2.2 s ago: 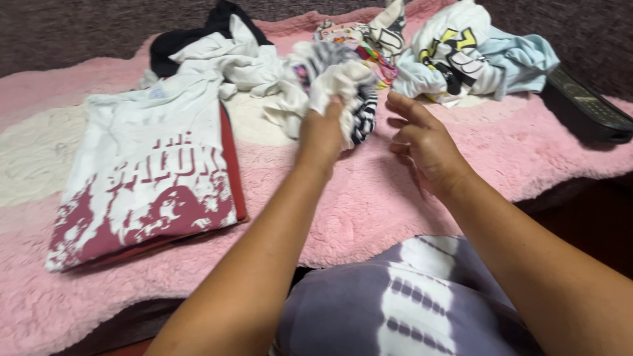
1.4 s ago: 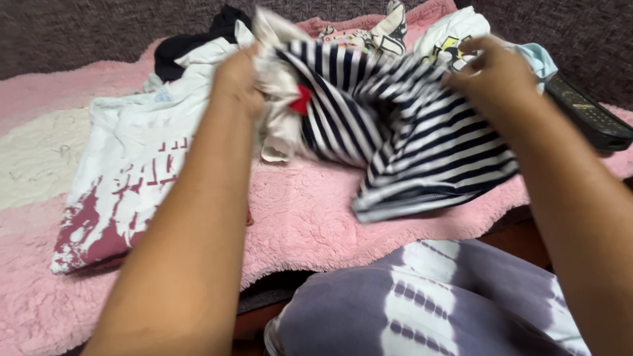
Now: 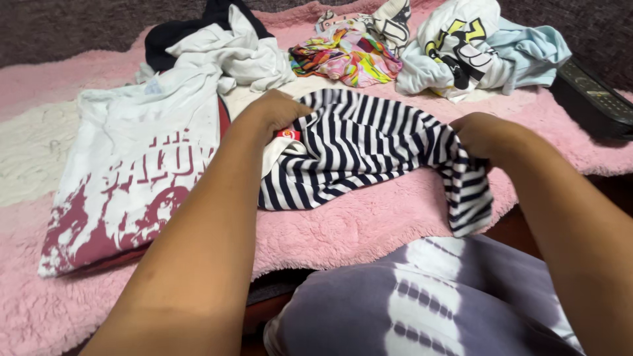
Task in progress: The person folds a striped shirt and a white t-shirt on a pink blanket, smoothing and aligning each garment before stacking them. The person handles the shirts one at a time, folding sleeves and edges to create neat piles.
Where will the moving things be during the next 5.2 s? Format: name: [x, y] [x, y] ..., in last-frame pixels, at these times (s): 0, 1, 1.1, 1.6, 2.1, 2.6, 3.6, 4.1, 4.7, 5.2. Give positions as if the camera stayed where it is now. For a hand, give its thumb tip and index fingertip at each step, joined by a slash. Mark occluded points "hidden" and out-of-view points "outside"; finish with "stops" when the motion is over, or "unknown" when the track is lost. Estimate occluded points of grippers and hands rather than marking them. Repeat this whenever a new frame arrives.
navy-striped shirt with white top and sleeves: [356, 146] [348, 113] [340, 99] [341, 107] [365, 100] [372, 142] [373, 119] [382, 126] [376, 114] [370, 118]
left hand: [313, 106]/[299, 113] [261, 73]/[236, 65] [258, 43]/[253, 45] [370, 163]/[368, 148] [343, 123]/[352, 111] [312, 90]/[299, 68] [326, 55]/[325, 38] [358, 103]/[360, 71] [254, 119]/[240, 101] [239, 108]/[237, 101]
right hand: [454, 145]/[442, 143] [499, 47]/[484, 48] [473, 21]/outside [450, 122]/[467, 110] [496, 104]/[494, 93] [478, 84]/[481, 81] [474, 59]/[478, 52] [454, 109]/[472, 76] [424, 132]/[432, 103] [353, 186]/[335, 140]

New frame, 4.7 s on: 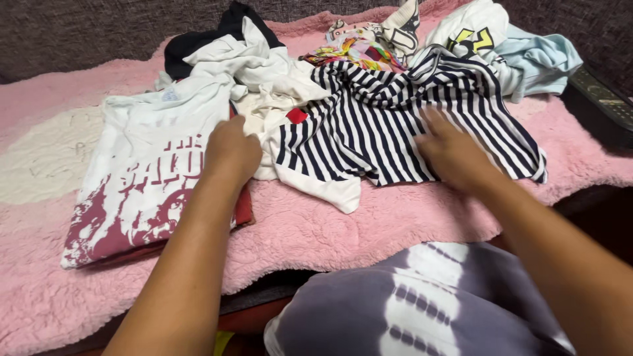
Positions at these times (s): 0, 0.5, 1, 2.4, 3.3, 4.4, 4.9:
navy-striped shirt with white top and sleeves: [376, 124] [368, 128] [356, 127] [347, 158] [336, 156] [340, 154] [339, 137]
left hand: [258, 131]/[246, 113] [243, 121]/[242, 114] [195, 91]/[196, 87] [250, 106]/[240, 93] [297, 115]/[285, 87] [340, 106]/[334, 64] [315, 46]/[320, 50]
right hand: [423, 141]/[431, 112] [352, 193]/[335, 150] [356, 163]/[348, 167] [305, 131]/[295, 104] [358, 123]/[371, 107] [412, 80]/[439, 68] [438, 21]/[438, 28]

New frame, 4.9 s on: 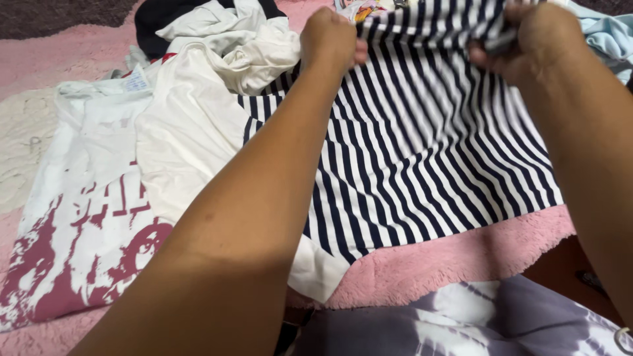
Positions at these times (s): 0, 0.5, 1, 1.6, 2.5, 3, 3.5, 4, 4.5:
navy-striped shirt with white top and sleeves: [361, 138] [369, 143] [370, 132] [363, 136] [359, 130] [361, 139] [357, 138] [355, 143] [376, 163]
left hand: [341, 23]/[346, 28] [371, 84]/[369, 45] [526, 247]/[533, 175] [532, 232]/[539, 185] [530, 185]/[521, 177] [576, 228]/[565, 212] [470, 148]/[456, 113] [477, 159]/[453, 117] [406, 132]/[396, 104]
right hand: outside/[503, 7] [568, 79]/[560, 77] [576, 197]/[606, 189] outside [606, 202]/[605, 210] outside/[632, 194] [537, 115]/[571, 105] [541, 117]/[558, 118] [485, 138]/[488, 112]

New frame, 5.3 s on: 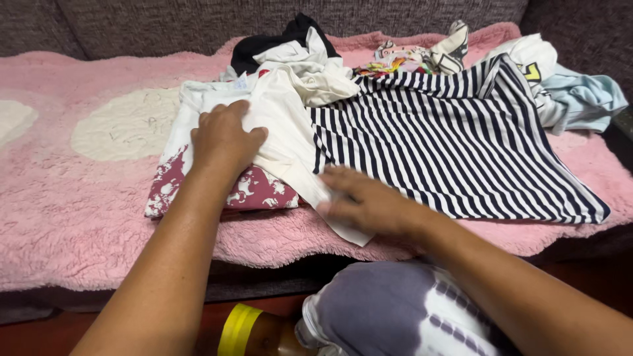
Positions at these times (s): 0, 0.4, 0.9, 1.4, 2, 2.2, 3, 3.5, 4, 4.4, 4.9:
navy-striped shirt with white top and sleeves: [401, 143] [390, 143] [385, 143] [386, 127] [392, 119] [384, 136] [378, 150] [365, 137] [355, 137] [364, 142] [363, 142]
left hand: [261, 135]/[245, 108] [228, 119]/[246, 113] [206, 160]/[230, 144] [257, 81]/[248, 88] [225, 81]/[234, 81] [207, 95]/[214, 92] [284, 142]/[281, 131] [237, 70]/[234, 66] [280, 59]/[282, 61] [323, 144]/[306, 140] [282, 85]/[280, 88]
right hand: [325, 213]/[328, 178] [323, 196]/[317, 176] [327, 203]/[313, 204] [390, 90]/[381, 106] [428, 144]/[432, 142] [421, 161]/[427, 157] [405, 188]/[411, 186] [346, 168]/[356, 151] [347, 162]/[353, 161] [364, 130]/[358, 136] [371, 167]/[379, 150]

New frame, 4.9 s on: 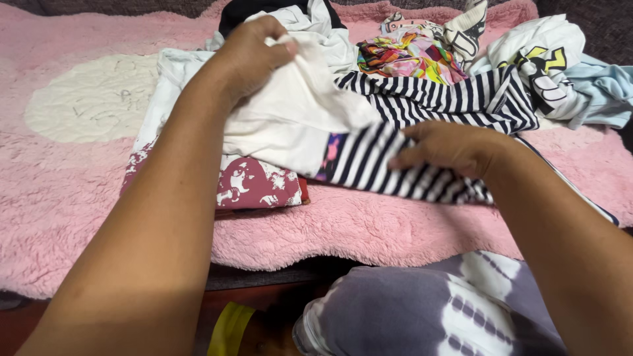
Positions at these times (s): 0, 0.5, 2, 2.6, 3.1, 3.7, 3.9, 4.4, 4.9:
navy-striped shirt with white top and sleeves: [381, 129] [369, 128] [368, 135] [353, 131] [351, 137] [343, 140] [345, 135] [352, 131] [369, 126]
left hand: [291, 51]/[288, 54] [250, 35]/[249, 36] [153, 78]/[141, 56] [433, 143]/[422, 117] [472, 146]/[471, 129] [470, 130]/[460, 94] [475, 125]/[459, 75] [506, 173]/[503, 172] [532, 171]/[508, 170]
right hand: [388, 158]/[395, 137] [385, 126]/[391, 116] [516, 174]/[500, 174] [554, 179]/[568, 184] [542, 150]/[550, 148] [488, 99]/[495, 95] [500, 81]/[501, 73] [547, 152]/[532, 143] [603, 151]/[561, 165]

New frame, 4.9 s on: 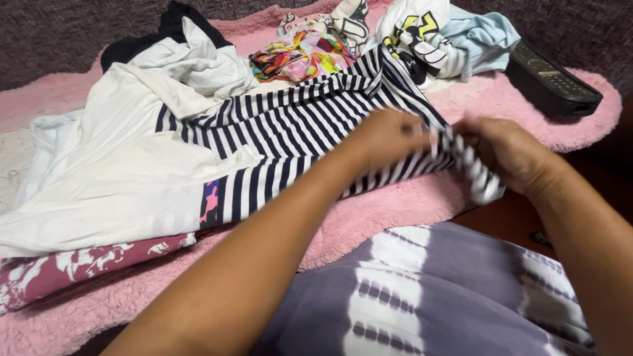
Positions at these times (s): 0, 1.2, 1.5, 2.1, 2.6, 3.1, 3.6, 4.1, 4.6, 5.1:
navy-striped shirt with white top and sleeves: [267, 143] [264, 158] [264, 150] [264, 153] [262, 151] [260, 164] [261, 154] [254, 154] [247, 155] [238, 161]
left hand: [423, 144]/[408, 148] [302, 144]/[277, 144] [382, 136]/[356, 130] [368, 133]/[359, 125] [355, 131]/[342, 130] [296, 161]/[285, 150] [248, 155]/[242, 141] [153, 171]/[130, 160] [91, 177]/[78, 188] [62, 223]/[46, 230]
right hand: [474, 110]/[450, 131] [436, 115]/[447, 105] [429, 108]/[428, 102] [439, 90]/[438, 102] [432, 96]/[445, 94] [433, 111]/[442, 97] [438, 114]/[438, 94] [337, 155]/[331, 147] [263, 184]/[260, 151] [240, 202]/[241, 169]

